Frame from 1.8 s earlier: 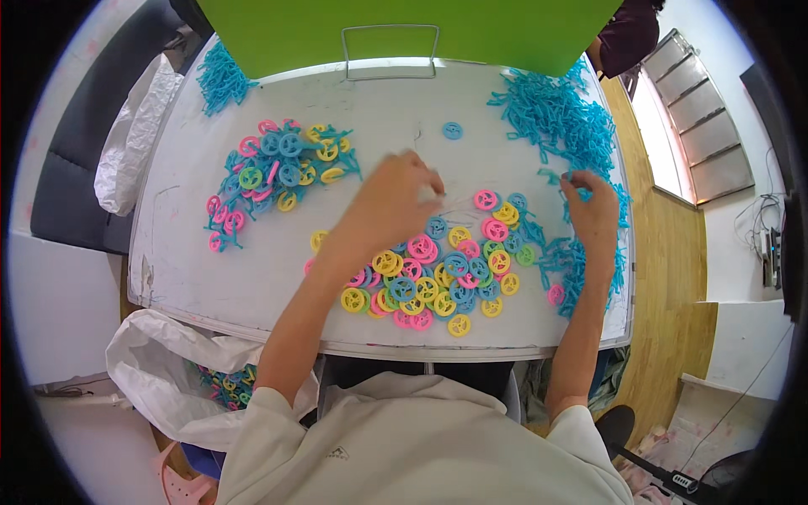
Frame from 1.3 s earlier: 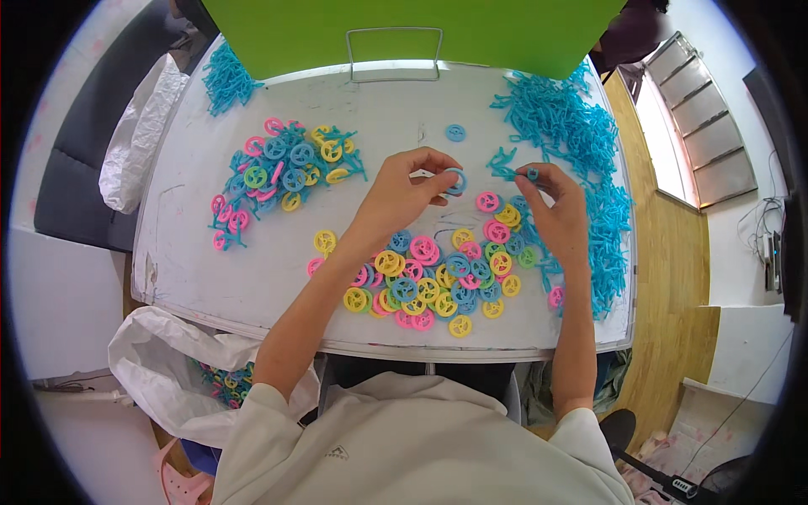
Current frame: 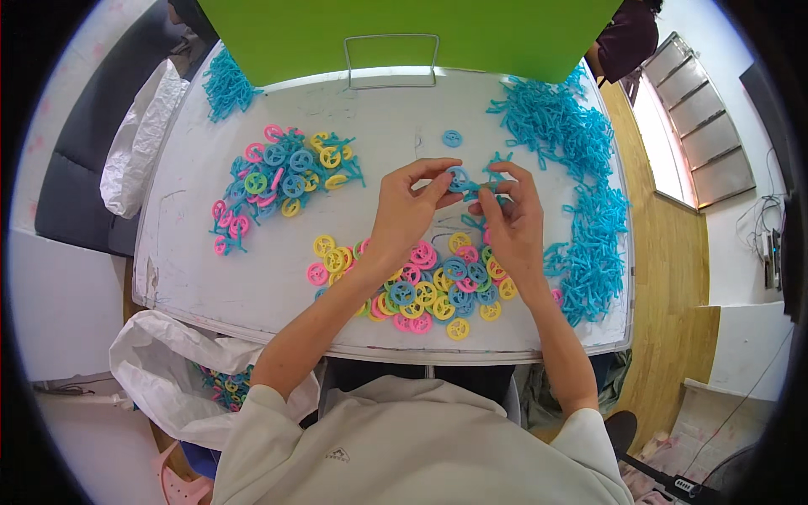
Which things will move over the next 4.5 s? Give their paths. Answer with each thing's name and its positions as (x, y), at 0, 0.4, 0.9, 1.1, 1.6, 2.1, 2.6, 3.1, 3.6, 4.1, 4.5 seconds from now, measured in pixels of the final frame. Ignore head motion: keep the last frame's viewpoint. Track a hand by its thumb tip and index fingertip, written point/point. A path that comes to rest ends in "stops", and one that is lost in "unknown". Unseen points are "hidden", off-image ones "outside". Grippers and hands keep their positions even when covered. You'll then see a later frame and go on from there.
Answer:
blue plastic wheel: (457, 179) (464, 183) (459, 186) (457, 184) (460, 189) (459, 192) (443, 178) (500, 199) (489, 211) (479, 222) (476, 235)
teal plastic bicycle frame: (484, 188) (490, 188) (486, 194) (485, 195) (489, 186) (487, 176) (463, 161) (516, 177) (501, 178) (481, 191) (475, 199)
blue plastic wheel: (452, 138) (452, 138) (452, 138) (452, 138) (452, 138) (452, 138) (452, 138) (452, 138) (455, 156) (451, 185) (448, 196)
left hand: (450, 174)/(459, 162) (454, 178)/(461, 167) (452, 181)/(457, 174) (451, 178)/(456, 173) (455, 177)/(455, 175) (460, 188)/(466, 175) (440, 173)/(454, 161) (485, 191)/(493, 183) (451, 159)/(454, 148) (449, 182)/(464, 179) (440, 197)/(462, 187)
right hand: (479, 194)/(486, 173) (486, 192)/(491, 171) (480, 193)/(490, 181) (479, 194)/(495, 179) (479, 197)/(493, 164) (491, 191)/(500, 162) (499, 200)/(499, 170) (504, 178)/(502, 165) (497, 186)/(494, 173) (472, 198)/(468, 185) (464, 208)/(459, 198)

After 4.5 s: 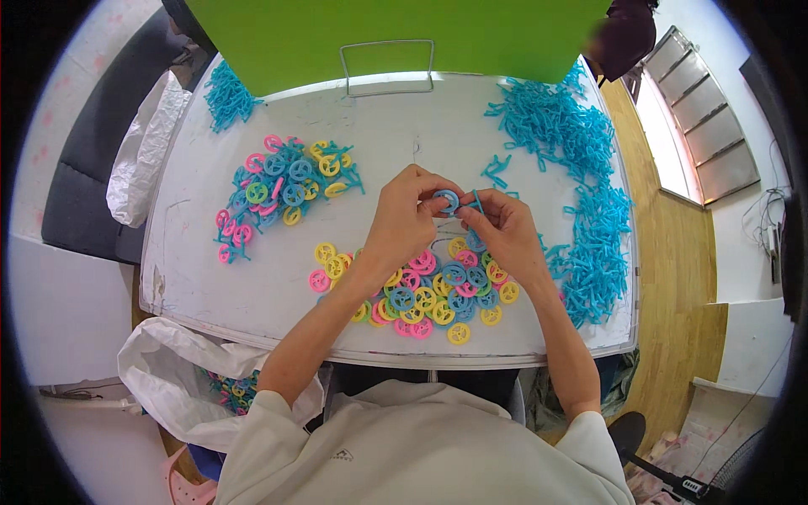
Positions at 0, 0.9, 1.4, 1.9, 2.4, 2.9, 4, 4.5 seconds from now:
blue plastic wheel: (476, 240) (475, 232) (467, 230) (389, 187) (353, 176) hidden (353, 176) (353, 176)
teal plastic bicycle frame: (473, 203) (478, 201) (471, 209) (393, 167) (361, 152) (354, 171) hidden hidden
blue plastic wheel: (446, 202) (453, 195) (457, 198) (378, 152) (346, 136) (339, 152) hidden hidden
green plastic wheel: hidden hidden hidden (388, 233) (388, 233) (388, 233) (439, 193) (441, 197)
teal plastic bicycle frame: (496, 169) (496, 169) (496, 169) (496, 169) (496, 169) (507, 184) (479, 199) (469, 200)
left hand: (439, 203)/(460, 192) (445, 193)/(451, 182) (448, 197)/(454, 185) (369, 146)/(378, 138) (333, 131)/(342, 120) (348, 162)/(354, 142) (442, 195)/(445, 187) (445, 198)/(444, 193)
right hand: (463, 213)/(458, 203) (470, 207)/(471, 192) (468, 208)/(468, 204) (522, 186)/(514, 162) (500, 187)/(508, 164) (503, 191)/(511, 170) (468, 204)/(469, 183) (460, 208)/(460, 195)

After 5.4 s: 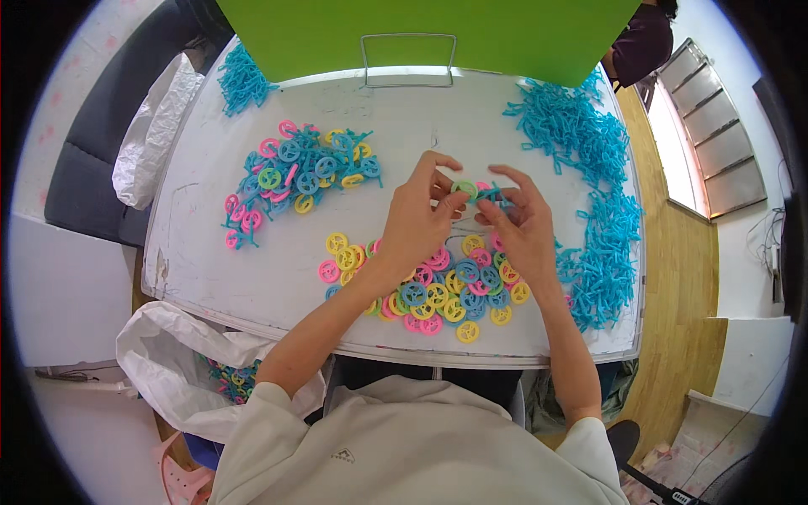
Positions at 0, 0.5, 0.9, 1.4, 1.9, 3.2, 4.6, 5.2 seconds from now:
green plastic wheel: (463, 193) (473, 194) (471, 195) (470, 184) (458, 244) (400, 239) (464, 203) (472, 196)
teal plastic bicycle frame: (491, 194) (492, 202) (487, 209) (494, 181) hidden (462, 224) (490, 206) (494, 203)
left hand: (461, 193)/(463, 184) (464, 196)/(473, 179) (464, 193)/(474, 184) (457, 184)/(465, 174) (452, 192)/(454, 185) (402, 246)/(399, 229) (469, 201)/(469, 198) (464, 196)/(471, 185)
right hand: (483, 203)/(484, 185) (485, 200)/(487, 191) (485, 203)/(489, 191) (501, 193)/(499, 178) (502, 189)/(483, 174) (472, 235)/(470, 210) (495, 215)/(486, 197) (485, 216)/(485, 193)

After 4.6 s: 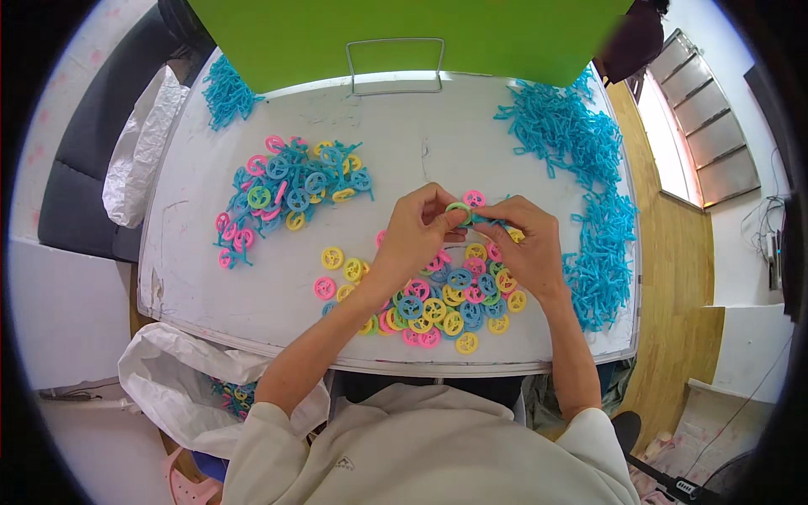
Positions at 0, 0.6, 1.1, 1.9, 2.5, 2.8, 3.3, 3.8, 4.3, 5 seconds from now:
green plastic wheel: (457, 215) (465, 208) (464, 210) (367, 187) (301, 175) stops
blue plastic wheel: (402, 220) (402, 220) (402, 220) (402, 220) (435, 206) (445, 210) (443, 216) (441, 218) (457, 209) (456, 208)
teal plastic bicycle frame: hidden hidden hidden (500, 213) (486, 212) (476, 216) (471, 226) (468, 227) (482, 206) (480, 212)
left hand: (462, 212)/(462, 208) (456, 208)/(463, 195) (455, 212)/(458, 202) (296, 142)/(299, 124) (440, 205)/(439, 201) (449, 208)/(452, 206) (442, 213)/(447, 207) (442, 216)/(448, 210) (447, 205)/(458, 189) (445, 207)/(455, 192)
right hand: (489, 225)/(479, 207) (478, 226)/(478, 202) (474, 223)/(481, 199) (512, 224)/(516, 193) (489, 221)/(490, 209) (479, 224)/(479, 212) (475, 234)/(473, 224) (474, 231)/(473, 221) (474, 216)/(482, 194) (471, 218)/(482, 204)

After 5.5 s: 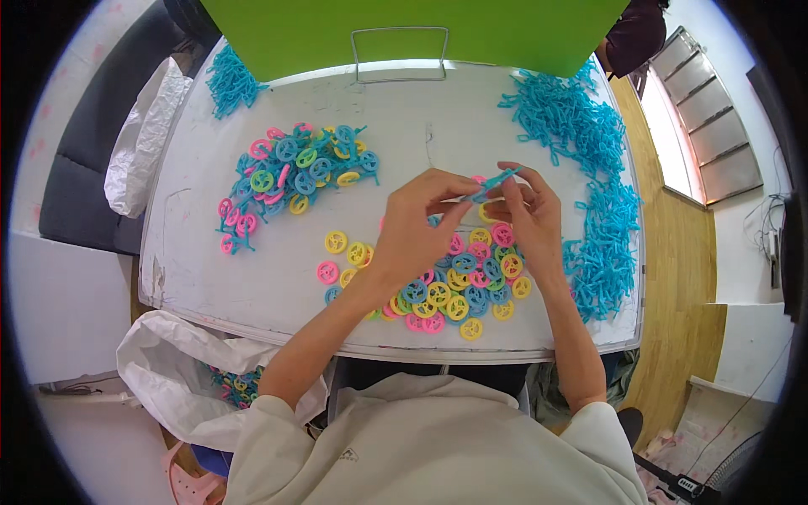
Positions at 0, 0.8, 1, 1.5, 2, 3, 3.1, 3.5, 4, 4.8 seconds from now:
blue plastic wheel: (478, 193) (512, 215) (507, 214) hidden hidden (475, 228) (476, 222) hidden hidden hidden
teal plastic bicycle frame: (497, 181) (494, 206) (493, 203) (485, 203) (483, 210) (483, 205) (482, 203) (360, 138) hidden hidden
blue plastic wheel: hidden hidden (443, 193) (457, 194) (454, 196) (465, 189) (464, 190) (350, 127) hidden hidden
blue plastic wheel: hidden (448, 218) (448, 218) (448, 218) (448, 218) (448, 218) (448, 218) (448, 218) (448, 218) (462, 195)
teal plastic bicycle frame: hidden hidden hidden hidden hidden hidden hidden hidden (547, 227) (494, 190)
left hand: (467, 205)/(475, 184) (438, 218)/(436, 206) (443, 192)/(442, 188) (452, 192)/(453, 187) (449, 194)/(447, 192) (458, 193)/(459, 185) (455, 190)/(457, 184) (345, 124)/(346, 114) (400, 170)/(404, 150) (464, 194)/(466, 187)
right hand: (505, 182)/(498, 169) (480, 205)/(480, 193) (477, 205)/(478, 193) (472, 209)/(477, 189) (468, 218)/(474, 203) (480, 201)/(487, 193) (479, 202)/(484, 192) (544, 187)/(544, 163) (546, 236)/(555, 223) (488, 196)/(487, 192)

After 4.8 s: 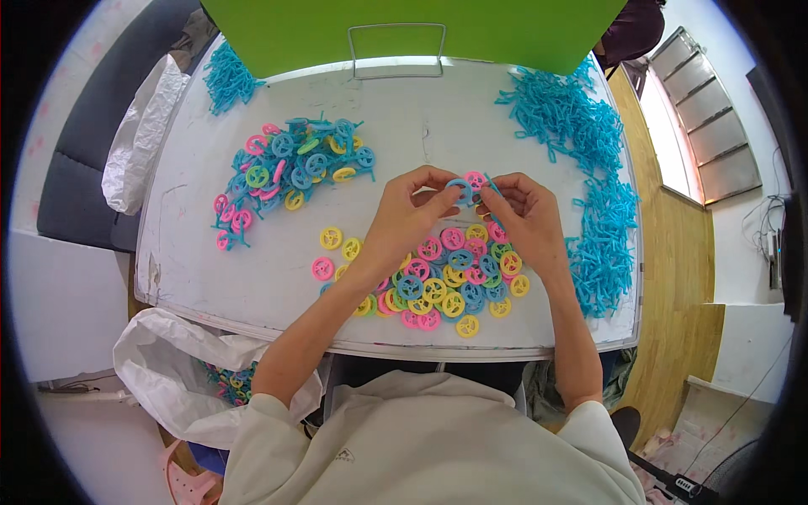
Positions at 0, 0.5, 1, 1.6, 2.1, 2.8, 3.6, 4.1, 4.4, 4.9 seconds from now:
blue plastic wheel: (458, 192) (455, 193) (449, 202) (459, 192) (458, 193) (489, 195) (552, 165) hidden hidden hidden
teal plastic bicycle frame: (490, 187) (486, 191) (478, 199) (478, 208) (475, 211) (501, 213) (535, 166) (493, 191) (487, 199) (489, 190)
blue plastic wheel: hidden hidden hidden hidden hidden hidden (476, 176) (459, 186) (458, 195) (465, 185)
left hand: (460, 191)/(462, 184) (452, 190)/(459, 189) (447, 202)/(454, 194) (451, 189)/(459, 176) (452, 191)/(454, 179) (474, 191)/(482, 185) (482, 175)/(481, 170) (464, 183)/(469, 178) (460, 197)/(466, 187) (458, 180)/(464, 169)
right hand: (485, 193)/(484, 189) (478, 194)/(478, 190) (470, 204)/(472, 198) (472, 205)/(474, 192) (472, 197)/(473, 193) (505, 212)/(493, 198) (542, 171)/(532, 166) (484, 204)/(484, 192) (481, 208)/(479, 200) (480, 204)/(482, 174)

